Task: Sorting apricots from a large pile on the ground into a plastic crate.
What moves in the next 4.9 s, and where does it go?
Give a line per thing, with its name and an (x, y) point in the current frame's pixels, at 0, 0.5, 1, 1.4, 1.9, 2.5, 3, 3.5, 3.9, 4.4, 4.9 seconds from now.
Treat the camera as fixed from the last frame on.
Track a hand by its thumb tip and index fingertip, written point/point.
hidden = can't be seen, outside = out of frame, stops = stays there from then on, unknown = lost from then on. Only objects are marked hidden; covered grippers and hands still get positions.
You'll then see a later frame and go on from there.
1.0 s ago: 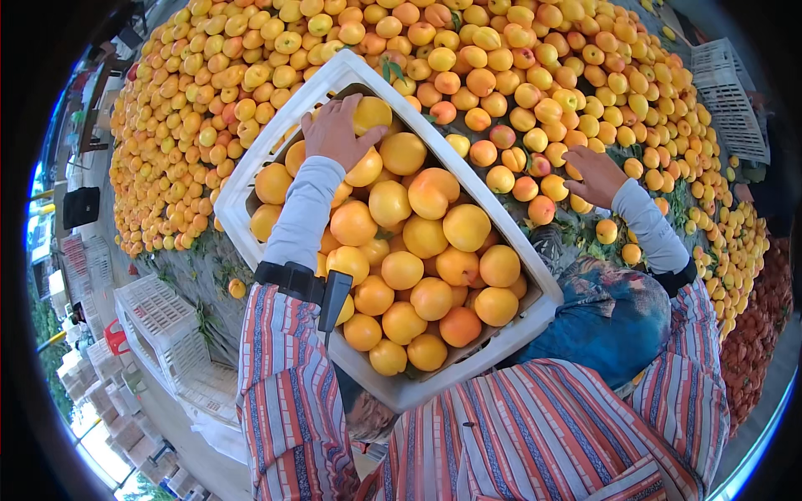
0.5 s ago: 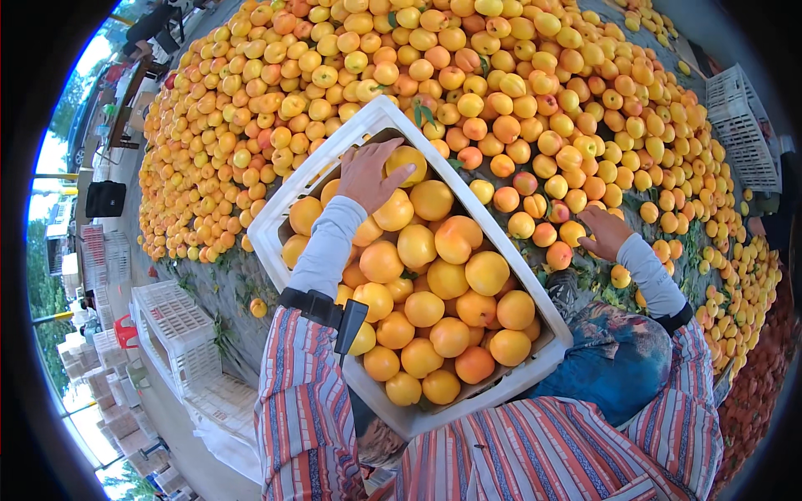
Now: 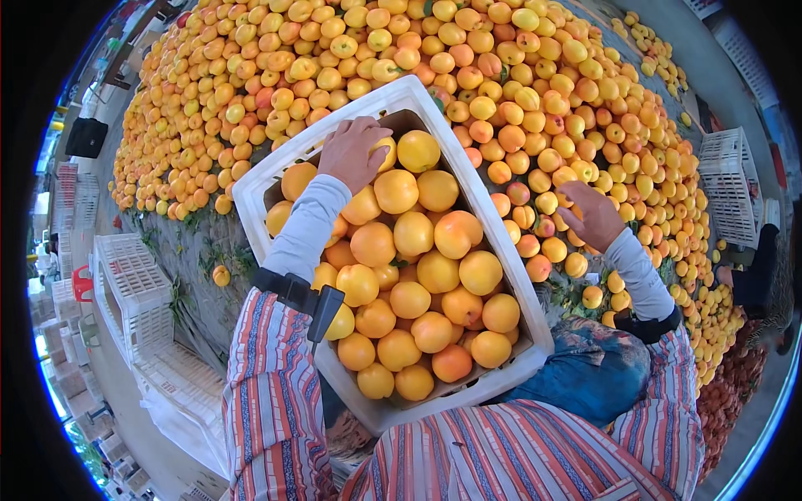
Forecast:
yellow-orange apricot: (381, 154) (381, 149) (378, 143) (375, 139) (373, 141) stops
left hand: (384, 152)/(386, 133) (391, 162)/(380, 126) (392, 154)/(370, 121) (389, 151)/(358, 122) (416, 160)/(412, 118) (338, 173)/(335, 143) (367, 339)/(361, 318) (366, 401)/(366, 390) (352, 417)/(352, 407) (253, 463)/(249, 453) (246, 284)/(241, 265)
right hand: (560, 214)/(562, 193) (427, 168)/(407, 140) (408, 144)/(408, 126) (411, 149)/(405, 125) (535, 185)/(537, 154) (597, 235)/(598, 210) (654, 338)/(640, 309) (504, 384)/(513, 369) (489, 349)/(505, 335) (438, 411)/(446, 408) (476, 354)/(464, 356)

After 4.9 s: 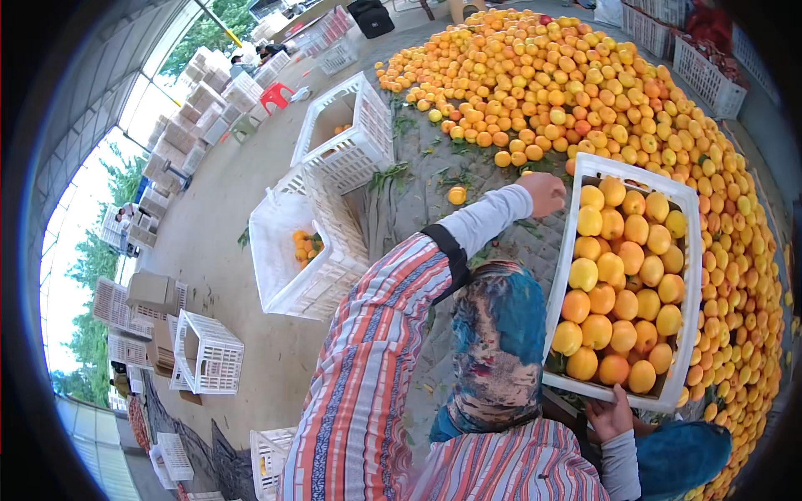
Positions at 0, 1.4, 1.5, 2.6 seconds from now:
white plastic crate of apricots: (624, 283) (599, 301) stops
left hand: (561, 201)/(558, 191) (625, 195)/(614, 193) (625, 195)/(614, 193) (602, 186)/(579, 197)
right hand: (618, 384)/(604, 384) (570, 408)/(563, 409) (568, 409)/(561, 410) (590, 422)/(585, 426)

